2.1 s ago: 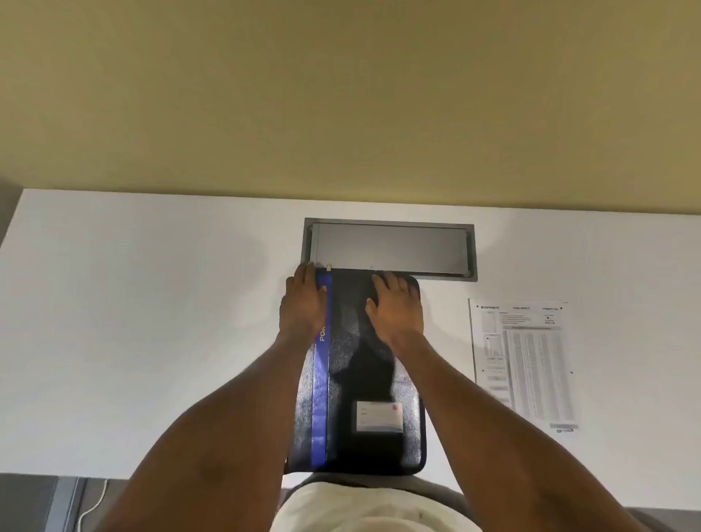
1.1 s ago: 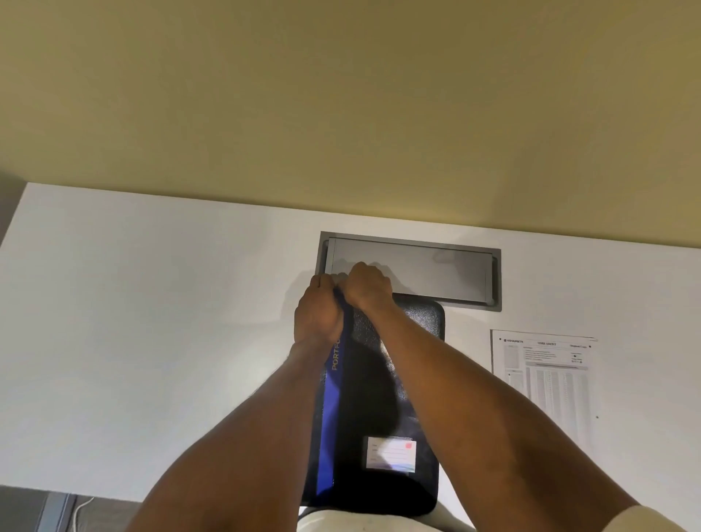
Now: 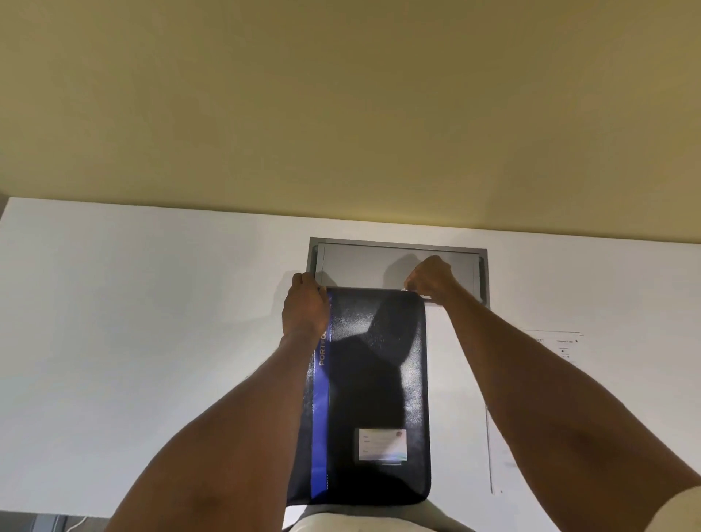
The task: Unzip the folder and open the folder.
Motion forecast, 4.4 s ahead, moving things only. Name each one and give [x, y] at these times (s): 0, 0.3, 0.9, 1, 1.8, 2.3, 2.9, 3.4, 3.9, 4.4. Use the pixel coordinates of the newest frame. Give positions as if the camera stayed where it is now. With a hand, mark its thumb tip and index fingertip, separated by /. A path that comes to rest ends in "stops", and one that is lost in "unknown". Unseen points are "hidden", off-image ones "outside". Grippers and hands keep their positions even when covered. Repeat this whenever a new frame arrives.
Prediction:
left hand: [318, 286]/[313, 286] [316, 291]/[313, 285] [350, 317]/[346, 289] [374, 344]/[372, 304] [412, 429]/[386, 365] [413, 429]/[386, 364] [383, 521]/[397, 443] [397, 504]/[400, 429] [394, 507]/[397, 434] [393, 513]/[402, 441]
right hand: [405, 285]/[418, 280] [433, 307]/[432, 304] [434, 333]/[427, 331] [435, 337]/[427, 331] [443, 369]/[437, 364] [438, 421]/[429, 424] [440, 417]/[432, 414] [446, 438]/[441, 435] [423, 521]/[420, 510] outside

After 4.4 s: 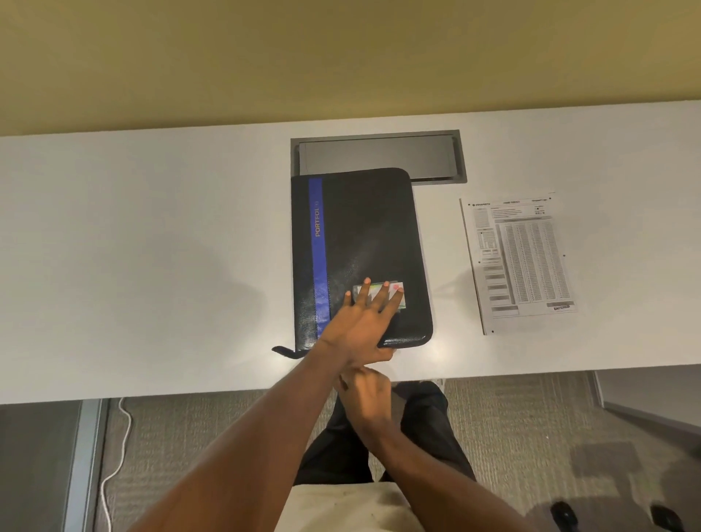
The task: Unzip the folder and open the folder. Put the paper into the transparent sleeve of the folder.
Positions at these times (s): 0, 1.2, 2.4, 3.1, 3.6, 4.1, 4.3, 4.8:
black zip portfolio folder with blue stripe: [359, 257] [347, 253] [298, 270] [311, 270] stops
left hand: [395, 350]/[396, 289] [378, 340]/[388, 279] [166, 267]/[155, 221] [214, 291]/[198, 264] [229, 279]/[210, 254] [378, 252]/[357, 222] [435, 249]/[415, 218] [492, 252]/[466, 231]
right hand: [329, 403]/[339, 399] [404, 292]/[382, 277] [369, 298]/[373, 256] [377, 298]/[382, 257] [391, 286]/[402, 248] [455, 254]/[473, 217] [496, 244]/[515, 211] [558, 247]/[575, 233]

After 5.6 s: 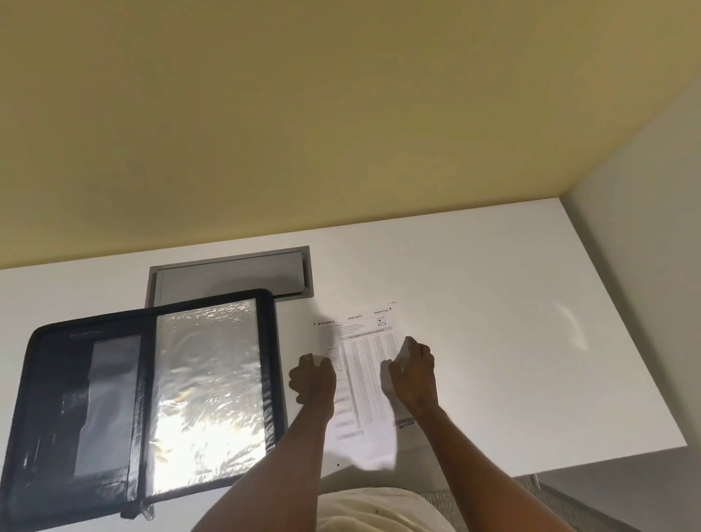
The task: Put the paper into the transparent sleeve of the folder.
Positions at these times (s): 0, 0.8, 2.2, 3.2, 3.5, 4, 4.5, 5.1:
black zip portfolio folder with blue stripe: [143, 407] [143, 407] [143, 407] [143, 407] [143, 407] [163, 404] [162, 424] [162, 423]
stack of printed paper sheets: [365, 378] [357, 335] [349, 323] [281, 356] [259, 351] [252, 349] [240, 357] [244, 353]
left hand: [323, 364]/[321, 364] [311, 318]/[310, 304] [320, 332]/[318, 315] [239, 369]/[249, 354] [166, 337]/[168, 324] [171, 333]/[167, 300] [174, 354]/[170, 321] [162, 341]/[166, 340]
right hand: [394, 365]/[404, 353] [384, 321]/[380, 307] [374, 328]/[371, 322] [305, 348]/[302, 339] [278, 346]/[280, 335] [267, 348]/[269, 347] [256, 354]/[256, 353] [259, 350]/[259, 352]

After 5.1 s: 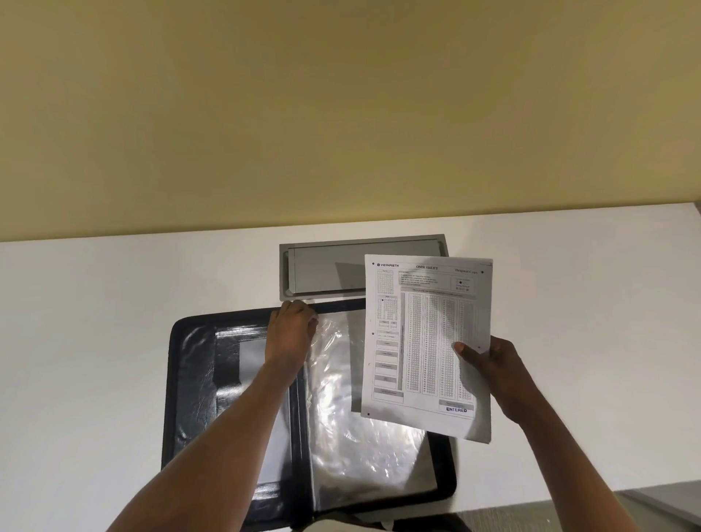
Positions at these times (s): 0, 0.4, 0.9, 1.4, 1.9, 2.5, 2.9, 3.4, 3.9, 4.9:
stack of printed paper sheets: [427, 346] [427, 335] [423, 288] [360, 238] [332, 258] [323, 253] [327, 258] [332, 264] [335, 269] [347, 305]
left hand: [309, 324]/[313, 324] [318, 330]/[319, 325] [343, 325]/[345, 323] [356, 337]/[359, 329] [354, 340]/[359, 336] [394, 327]/[391, 327] [399, 353]/[400, 344] [393, 349]/[398, 346] [396, 329]/[402, 324] [401, 298]/[401, 302]
right hand: [459, 345]/[452, 346] [458, 336]/[452, 339] [452, 290]/[451, 296] [393, 233]/[399, 247] [359, 250]/[362, 254] [348, 247]/[343, 238] [348, 252]/[346, 244] [358, 259]/[357, 251] [360, 264]/[359, 257] [386, 287]/[386, 287]

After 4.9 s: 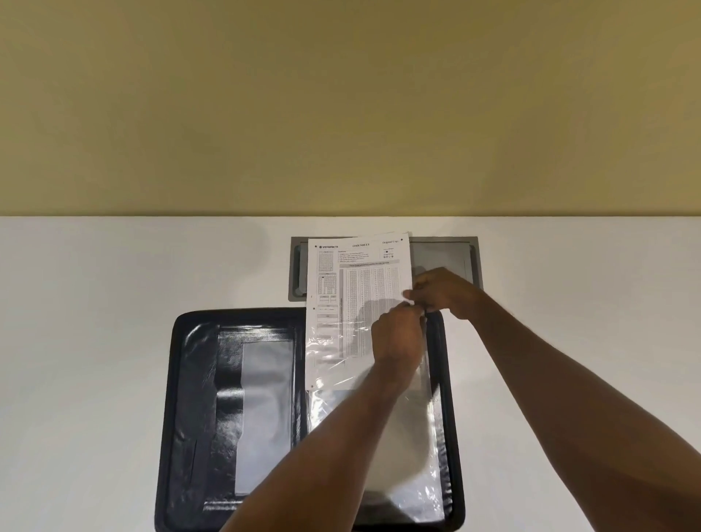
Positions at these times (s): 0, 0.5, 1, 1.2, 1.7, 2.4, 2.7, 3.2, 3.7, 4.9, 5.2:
stack of printed paper sheets: [360, 313] [362, 321] [364, 347] [364, 352] [365, 379] [385, 423] [381, 433] stops
left hand: [422, 312]/[422, 314] [421, 315]/[420, 321] [422, 322]/[421, 324] [422, 321]/[421, 321] [423, 320]/[422, 313] [418, 322]/[417, 318] [347, 326]/[347, 313] [332, 335]/[334, 325] [335, 325]/[334, 328] [303, 356]/[307, 333] [212, 371]/[190, 352]
right hand: [405, 296]/[406, 295] [409, 280]/[409, 280] [404, 282]/[406, 279] [403, 281]/[402, 277] [394, 290]/[396, 295] [379, 289]/[395, 309] [402, 332]/[424, 338] [427, 337]/[430, 332] [429, 331]/[423, 331] [399, 480]/[402, 442] [421, 496]/[434, 454]

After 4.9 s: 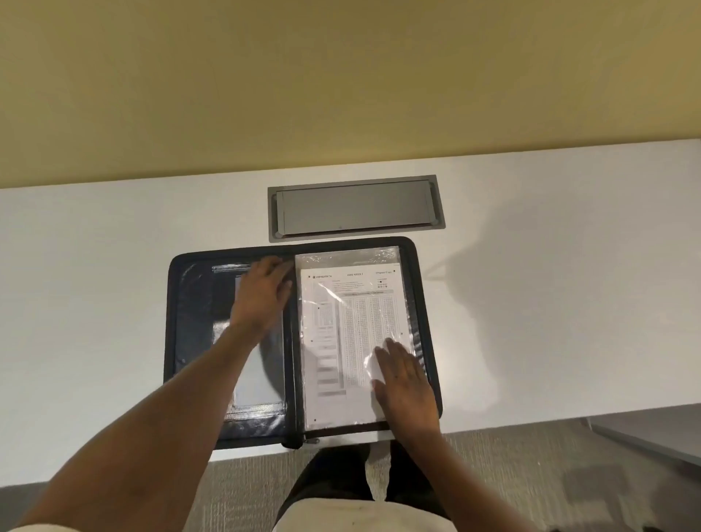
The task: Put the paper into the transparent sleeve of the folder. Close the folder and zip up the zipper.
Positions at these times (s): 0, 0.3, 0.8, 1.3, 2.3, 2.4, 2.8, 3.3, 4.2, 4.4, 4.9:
black zip portfolio folder with blue stripe: [295, 340] [293, 342] [299, 344] [324, 342] [410, 351] [412, 347] [407, 331] [400, 325] stops
left hand: [286, 283]/[287, 264] [203, 306]/[180, 291] [192, 313]/[175, 310] [198, 282]/[188, 294] [383, 216]/[371, 191] [409, 224]/[389, 191] [434, 307]/[425, 262] [432, 335]/[425, 291] [354, 406]/[358, 382] [334, 434]/[337, 417] [346, 446]/[342, 436]
right hand: [381, 382]/[381, 350] [401, 392]/[410, 359] [409, 388]/[420, 353] [433, 384]/[442, 349] [382, 374]/[390, 314] [410, 366]/[409, 313] [461, 356]/[468, 316] [450, 356]/[460, 322] [376, 430]/[378, 431] [349, 452]/[360, 451] [352, 450]/[358, 451]

